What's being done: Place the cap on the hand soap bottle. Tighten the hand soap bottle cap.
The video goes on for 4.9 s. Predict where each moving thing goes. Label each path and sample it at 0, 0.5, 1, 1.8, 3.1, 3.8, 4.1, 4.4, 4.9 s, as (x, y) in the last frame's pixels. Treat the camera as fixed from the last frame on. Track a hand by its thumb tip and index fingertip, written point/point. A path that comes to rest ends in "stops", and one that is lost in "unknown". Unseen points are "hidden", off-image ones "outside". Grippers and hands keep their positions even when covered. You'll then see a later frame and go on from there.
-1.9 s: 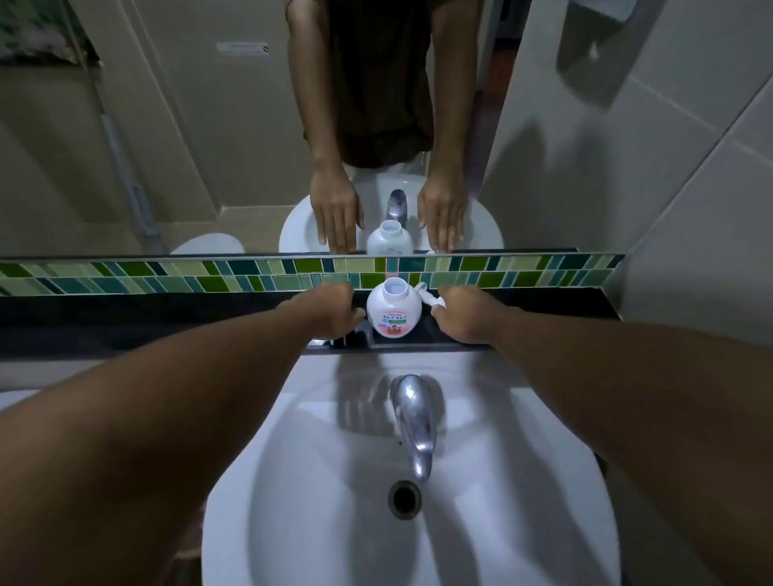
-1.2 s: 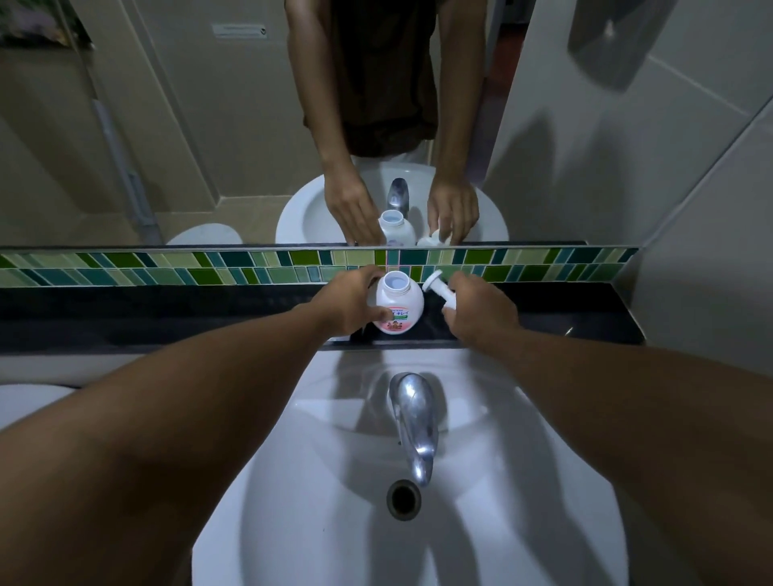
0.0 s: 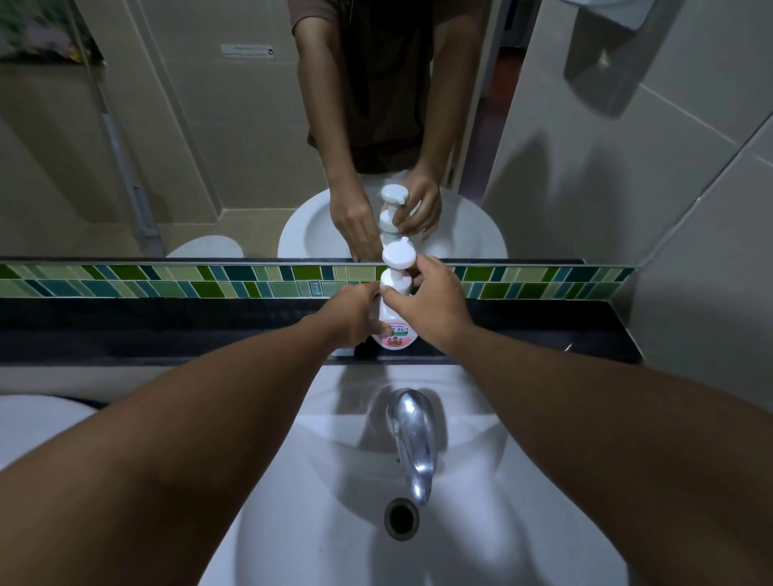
white soap pump cap: (397, 269) (400, 282) (401, 286) (401, 286) (396, 276) stops
right hand: (386, 288)/(399, 274) (378, 300)/(401, 280) (384, 314)/(409, 297) (390, 306)/(402, 295) (379, 300)/(401, 273) (368, 301)/(412, 286) (380, 302)/(397, 284) (389, 301)/(397, 274) (374, 301)/(401, 279)

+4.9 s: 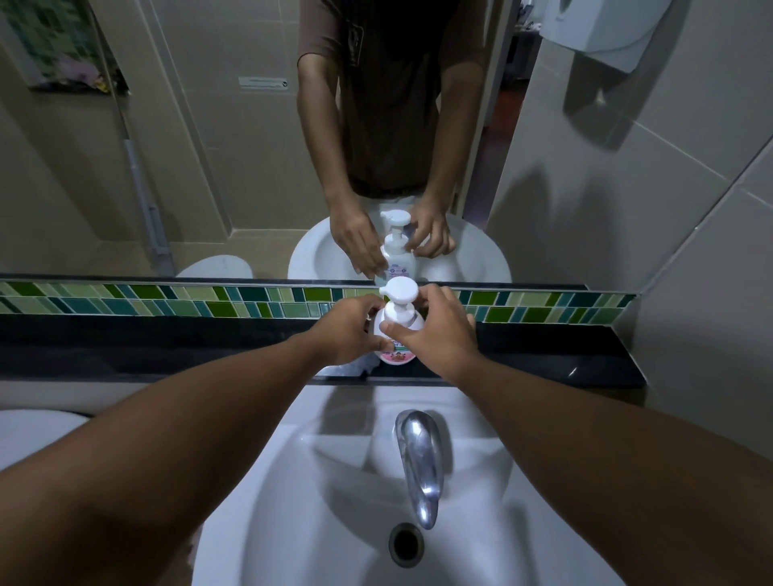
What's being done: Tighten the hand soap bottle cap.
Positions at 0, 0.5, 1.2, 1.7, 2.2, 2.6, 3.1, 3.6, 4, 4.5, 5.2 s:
left hand: (392, 348)/(387, 311) (389, 349)/(382, 316) (388, 354)/(381, 320) (388, 352)/(382, 318) (396, 348)/(390, 319) (397, 355)/(392, 330) (397, 353)/(393, 331) (395, 357)/(398, 319) (394, 358)/(389, 324) stops
right hand: (383, 323)/(409, 302) (379, 323)/(406, 298) (384, 321)/(411, 300) (388, 325)/(395, 296) (387, 321)/(408, 303) (388, 329)/(413, 317) (386, 324)/(412, 317) (393, 309)/(401, 289) (396, 310)/(403, 293) (402, 317)/(406, 274) (406, 309)/(406, 275)

